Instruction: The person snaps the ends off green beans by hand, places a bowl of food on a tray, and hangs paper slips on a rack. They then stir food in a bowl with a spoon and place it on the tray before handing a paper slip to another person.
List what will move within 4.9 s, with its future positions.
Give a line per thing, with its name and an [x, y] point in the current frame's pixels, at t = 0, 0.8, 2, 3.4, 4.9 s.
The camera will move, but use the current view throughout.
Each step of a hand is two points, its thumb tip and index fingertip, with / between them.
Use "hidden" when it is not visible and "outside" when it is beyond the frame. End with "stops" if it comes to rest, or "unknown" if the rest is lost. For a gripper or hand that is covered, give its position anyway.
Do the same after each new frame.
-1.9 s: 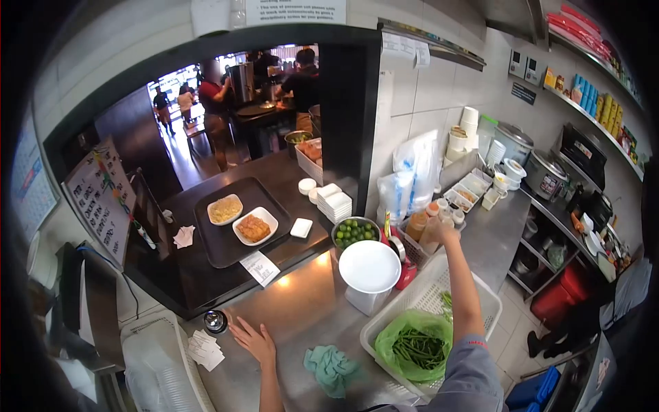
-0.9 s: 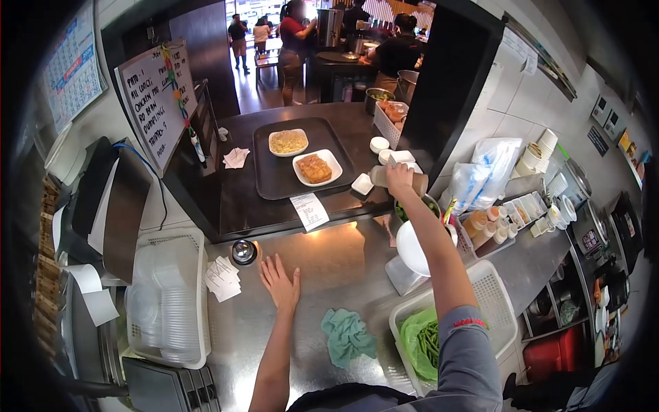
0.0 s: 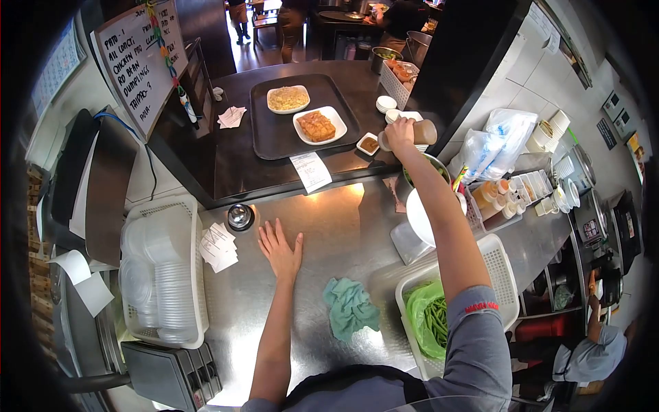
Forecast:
squeeze bottle of brown sauce: [411, 134] [487, 152] hidden [493, 211] [493, 211]
long curled paper slip: [87, 283] [87, 283] [87, 283] [133, 321] [137, 393]
short printed paper slip: hidden hidden hidden [192, 357] outside
right hand: [393, 132]/[395, 130] [478, 147]/[490, 136] [89, 318]/[65, 307] [205, 361]/[167, 351] outside

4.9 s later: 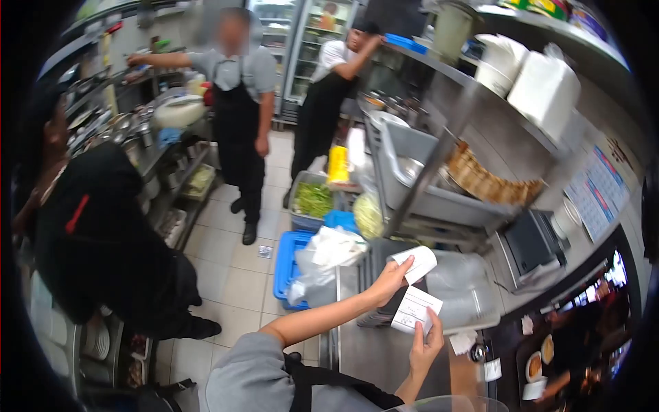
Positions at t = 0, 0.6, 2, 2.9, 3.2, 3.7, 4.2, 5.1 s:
long curled paper slip: [414, 264] [216, 125] hidden hidden hidden hidden hidden hidden
short printed paper slip: [416, 311] [406, 347] [396, 359] outside outside hidden hidden hidden
left hand: [413, 258]/[420, 258] [220, 118]/[214, 110] [240, 114]/[243, 115] unknown
right hand: [420, 324]/[429, 309] [409, 353]/[415, 343] [367, 352]/[390, 356] outside/[317, 409] outside unknown

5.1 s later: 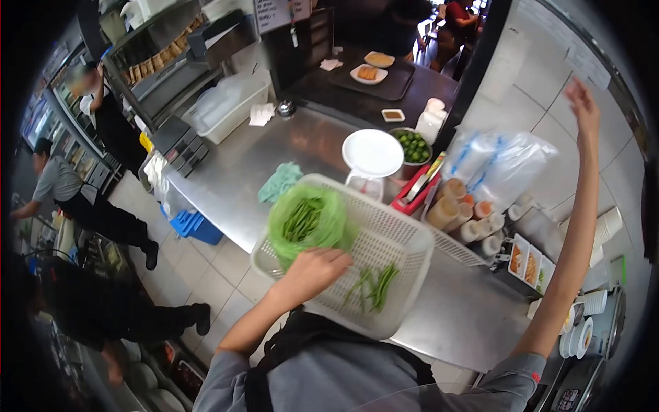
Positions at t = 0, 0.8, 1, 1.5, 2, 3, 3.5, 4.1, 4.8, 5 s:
handful of green beans: hidden hidden [287, 205] [287, 218] [279, 205] [258, 188] [274, 201] [279, 210] [287, 217] [279, 207]
left hand: [342, 269]/[346, 261] [284, 241]/[289, 235] [284, 215]/[288, 203] [284, 222]/[286, 216] [271, 199]/[276, 199] [254, 180]/[267, 181] [281, 201]/[289, 202] [287, 212]/[294, 210] [294, 226]/[297, 219] [286, 212]/[289, 206]
right hand: [569, 89]/[571, 78] [321, 207]/[320, 204] [293, 210]/[292, 205] [297, 225]/[301, 221] [297, 224]/[297, 216] [297, 226]/[298, 223] [300, 243]/[301, 241] [309, 248]/[309, 247] [294, 219]/[297, 219] [306, 220]/[308, 218]

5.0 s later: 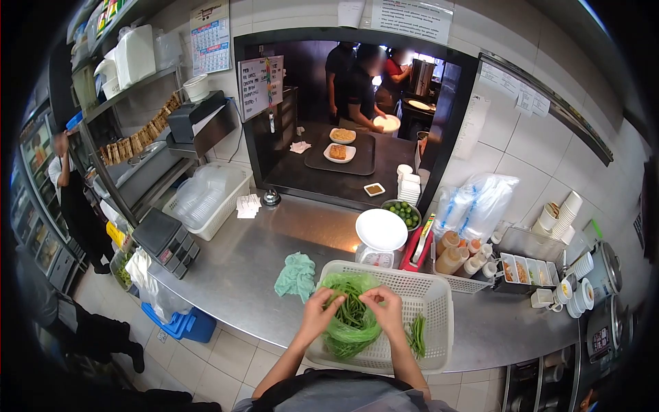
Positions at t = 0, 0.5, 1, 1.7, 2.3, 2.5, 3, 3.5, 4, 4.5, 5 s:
handful of green beans: [332, 298] [324, 294] [325, 291] [323, 295] [331, 300] [333, 301] [332, 300] [315, 292] [316, 290] [323, 297] [332, 305]
left hand: [342, 300]/[341, 295] [333, 293]/[336, 290] [322, 288]/[327, 288] [327, 291]/[332, 288] [342, 301]/[346, 296] [345, 302]/[348, 297] [346, 302]/[347, 295] [320, 288]/[329, 285] [318, 286]/[328, 286] [332, 295]/[338, 290] [348, 316]/[346, 309]
right hand: [362, 302]/[362, 300] [349, 312]/[348, 306] [361, 301]/[360, 304] [353, 330]/[352, 325] [353, 320]/[356, 317] [352, 323]/[354, 320] [353, 304]/[354, 297] [352, 310]/[352, 304] [366, 301]/[369, 298] [356, 315]/[356, 311] [359, 317]/[362, 316]

